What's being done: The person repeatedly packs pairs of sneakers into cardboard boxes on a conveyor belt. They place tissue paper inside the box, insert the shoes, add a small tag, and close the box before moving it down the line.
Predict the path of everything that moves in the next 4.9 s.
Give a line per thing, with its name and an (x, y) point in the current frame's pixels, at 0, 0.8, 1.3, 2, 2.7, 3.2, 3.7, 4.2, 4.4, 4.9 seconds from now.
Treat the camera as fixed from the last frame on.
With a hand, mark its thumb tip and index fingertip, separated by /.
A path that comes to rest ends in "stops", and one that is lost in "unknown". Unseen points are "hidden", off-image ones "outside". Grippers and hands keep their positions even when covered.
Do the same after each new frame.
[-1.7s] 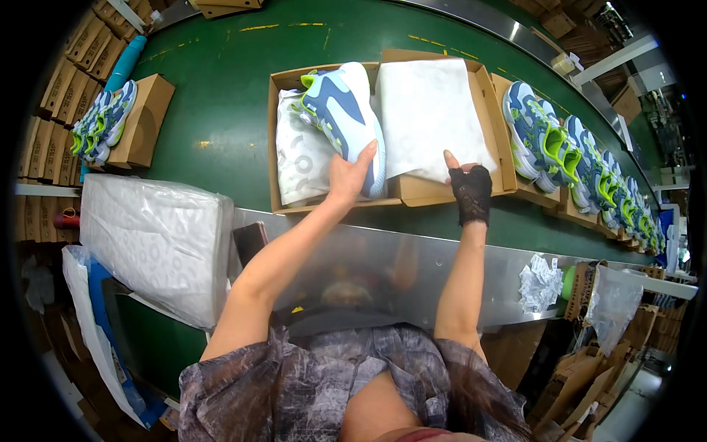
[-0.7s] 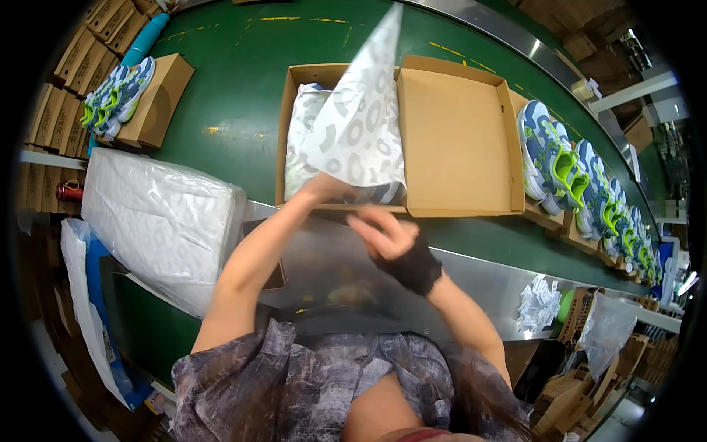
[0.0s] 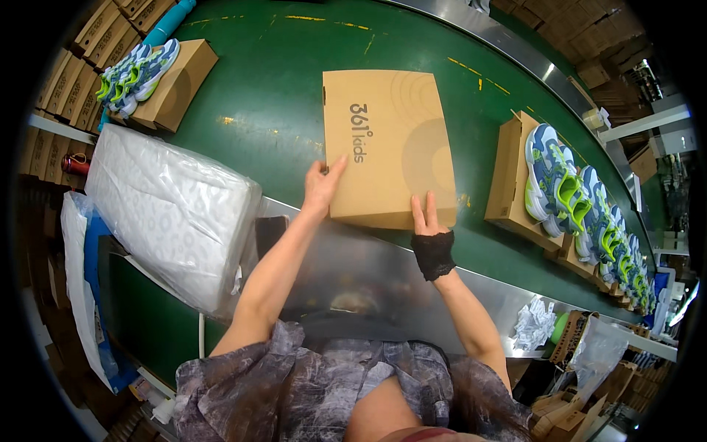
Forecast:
brown cardboard shoebox: (388, 148) (187, 184) (150, 326) hidden hidden hidden hidden hidden hidden hidden
brown cardboard shoebox: (516, 186) (516, 186) (516, 186) (525, 178) (450, 172) (418, 180) (429, 180) (441, 119) stops
blue and green sneaker: (549, 179) (542, 169) (514, 181) (359, 295) stops
blue and green sneaker: (572, 188) (574, 192) (563, 204) (396, 267) (377, 258) stops
white patterned tissue sheet: hidden hidden hidden hidden hidden (158, 209) (168, 226) (287, 149) (368, 156) (434, 220)
left hand: (345, 161)/(335, 165) (139, 251)/(158, 227) (155, 275)/(160, 266) (410, 251)/(390, 249) (343, 188)/(336, 174) (185, 212)/(179, 205) (137, 214)/(137, 216) (375, 109)/(372, 101) (456, 183)/(456, 140) (272, 150)/(242, 131)
right hand: (428, 228)/(418, 201) (530, 214)/(551, 190) (523, 224)/(539, 205) (487, 203)/(494, 189) (512, 256)/(499, 254) (391, 217)/(394, 178) (392, 228)/(382, 213) (372, 190)/(375, 184) (496, 182)/(496, 185) (557, 277)/(555, 271)

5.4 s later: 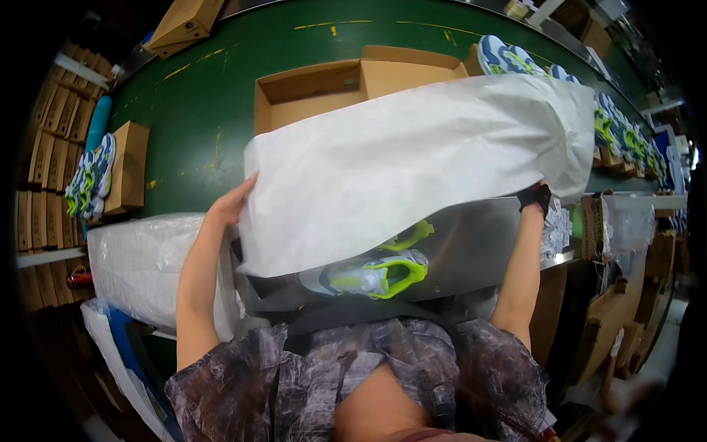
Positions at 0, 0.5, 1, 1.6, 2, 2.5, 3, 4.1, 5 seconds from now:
brown cardboard shoebox: (359, 80) (359, 80) (359, 80) (359, 80) (359, 80) (359, 80) (298, 142) (330, 119) (190, 380)
blue and green sneaker: (365, 275) (357, 276) (323, 130) hidden hidden hidden hidden hidden hidden
blue and green sneaker: (407, 235) (407, 235) (407, 235) (407, 235) (407, 235) (341, 249) (283, 138) hidden hidden
white patterned tissue sheet: (409, 160) (382, 140) (367, 130) (322, 125) (318, 133) (280, 135) (280, 135) hidden hidden
blue and green sneaker: (497, 57) (497, 57) (497, 57) (497, 57) (497, 57) (497, 57) (497, 57) (497, 57) (468, 113)
blue and green sneaker: (525, 62) (525, 62) (525, 62) (525, 62) (525, 62) (525, 62) (525, 62) (525, 62) (509, 103)
left hand: (258, 175)/(266, 187) (221, 149)/(230, 154) (182, 118)/(178, 130) (290, 148)/(281, 128) (297, 183)/(281, 152) (316, 266)/(311, 217) (264, 126)/(279, 138) (270, 146)/(291, 145) (177, 359)/(185, 345)
right hand: (545, 175)/(539, 168) (410, 293)/(409, 283) (346, 162)/(345, 161) (362, 170)/(372, 143) (455, 201)/(461, 191) (377, 234)/(365, 226) (354, 192)/(347, 195) (382, 171)/(363, 151) (482, 138)/(495, 115)

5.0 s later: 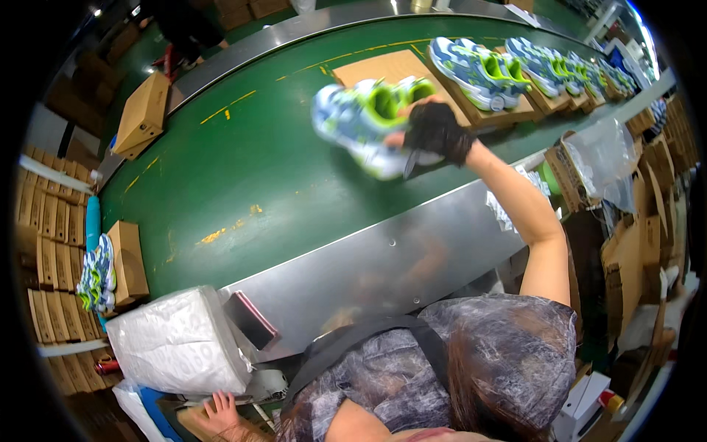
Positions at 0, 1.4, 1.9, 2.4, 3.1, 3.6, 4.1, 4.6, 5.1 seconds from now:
brown cardboard shoebox: (392, 86) (361, 163) (347, 163) stops
blue and green sneaker: (359, 130) (345, 301) (345, 301) (345, 301) (345, 301) (345, 301) (345, 301) (289, 288) hidden
blue and green sneaker: (400, 102) (352, 257) stops
white patterned tissue sheet: hidden hidden (183, 339) (181, 349) (187, 256) (318, 192) (337, 186) (327, 181) (285, 156)
small white packet: hidden (499, 210) (487, 210) (275, 192) hidden hidden hidden hidden hidden
left hand: (196, 409)/(205, 399) (282, 247)/(275, 241) (192, 313)/(189, 308) (198, 356)/(200, 360) (202, 206)/(208, 204) (267, 228)/(247, 204) (220, 237)/(222, 240) (180, 200)/(182, 208) (212, 156)/(225, 157)
right hand: (392, 145)/(403, 119) (500, 212)/(511, 209) (498, 215)/(493, 220) (458, 167)/(456, 164) (349, 230)/(338, 195) (505, 134)/(499, 137) (477, 185)/(483, 186) (339, 289)/(337, 271) (267, 234)/(263, 219)

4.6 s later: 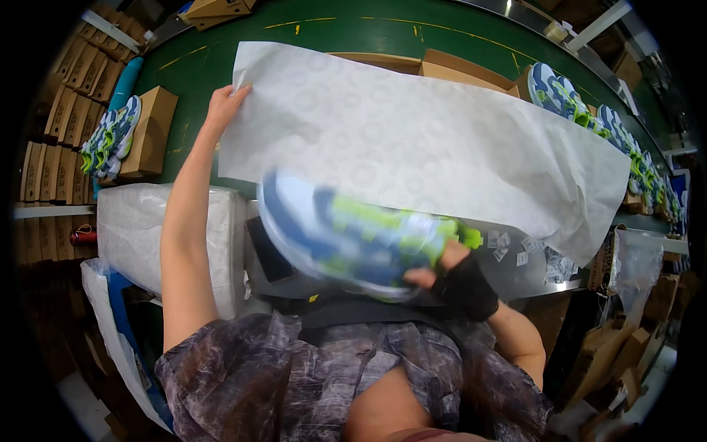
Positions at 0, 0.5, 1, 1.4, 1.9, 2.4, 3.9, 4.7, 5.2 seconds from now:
brown cardboard shoebox: (431, 69) (431, 69) (431, 69) (431, 69) (431, 69) (408, 86) (148, 301) hidden hidden
blue and green sneaker: (458, 234) (458, 234) (458, 234) (417, 230) (380, 166) hidden hidden hidden hidden
white patterned tissue sheet: (420, 144) (414, 102) (403, 127) (408, 124) (408, 124) (372, 116) hidden hidden hidden
small white packet: hidden hidden hidden hidden hidden hidden (494, 236) (434, 256) (344, 256)
left hand: (250, 87)/(246, 96) (329, 57)/(338, 65) (369, 159)/(350, 119) (397, 257)/(397, 218) (346, 198)/(345, 174) (355, 131)/(365, 130) (163, 316)/(172, 303) (427, 232)/(426, 246) (339, 238)/(344, 250)
right hand: (413, 266)/(418, 247) (340, 167)/(341, 148) (431, 216)/(431, 197) (510, 232)/(511, 228) (450, 235)/(444, 226) (450, 195)/(462, 181) (478, 247)/(485, 234) (478, 255)/(481, 250) (539, 152)/(555, 126)

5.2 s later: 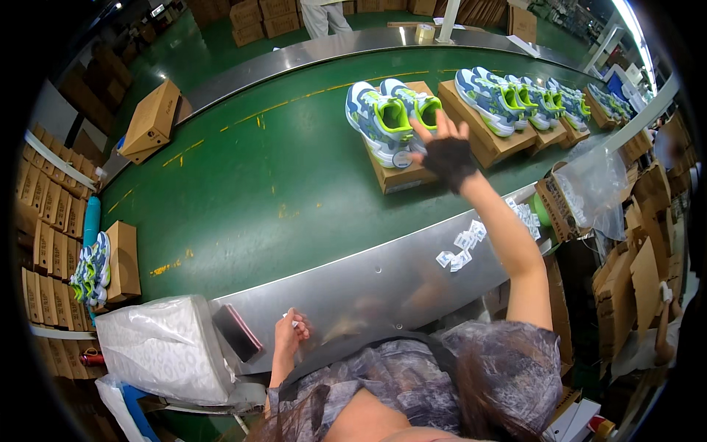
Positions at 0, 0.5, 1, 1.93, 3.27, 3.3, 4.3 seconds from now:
blue and green sneaker: (379, 124) (359, 181) (339, 318) stops
blue and green sneaker: (416, 108) (395, 144) (326, 281) (304, 290) stops
white patterned tissue sheet: hidden hidden hidden hidden (148, 338) (156, 318) (326, 198)
small white packet: (295, 323) (259, 302) (316, 246) (272, 270) (266, 272) (266, 272) hidden
left hand: (290, 310)/(299, 319) (250, 289)/(262, 296) (315, 244)/(322, 254) (274, 252)/(270, 244) (126, 302)/(131, 302) (130, 289)/(136, 289) (220, 250)/(223, 257)
right hand: (413, 159)/(415, 126) (400, 216)/(402, 193) (376, 229)/(376, 219) (482, 221)/(474, 225) (353, 243)/(342, 219) (335, 259)/(320, 223) (460, 169)/(475, 146)

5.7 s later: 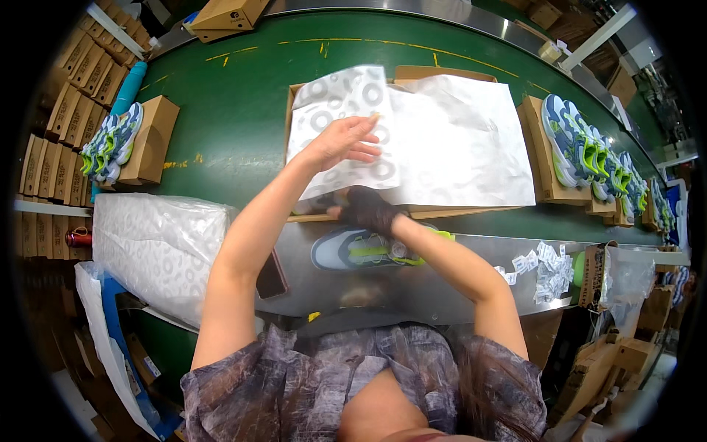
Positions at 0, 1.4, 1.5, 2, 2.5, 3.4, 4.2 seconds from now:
brown cardboard shoebox: (403, 149) (384, 146) (398, 142) (376, 146) (382, 153) (408, 181) hidden
blue and green sneaker: (370, 250) (357, 143) (367, 147) hidden hidden hidden hidden
left hand: (374, 124)/(371, 127) (347, 131)/(347, 138) (364, 144)/(362, 152) (328, 158)/(328, 164) (320, 146)/(340, 150) (345, 173)/(364, 172) (194, 268)/(206, 256)
right hand: (338, 205)/(338, 191) (434, 206)/(432, 205) (436, 201)/(439, 198) (424, 205)/(405, 187) (423, 217)/(412, 191) (426, 250)/(433, 241) (510, 275)/(515, 275)

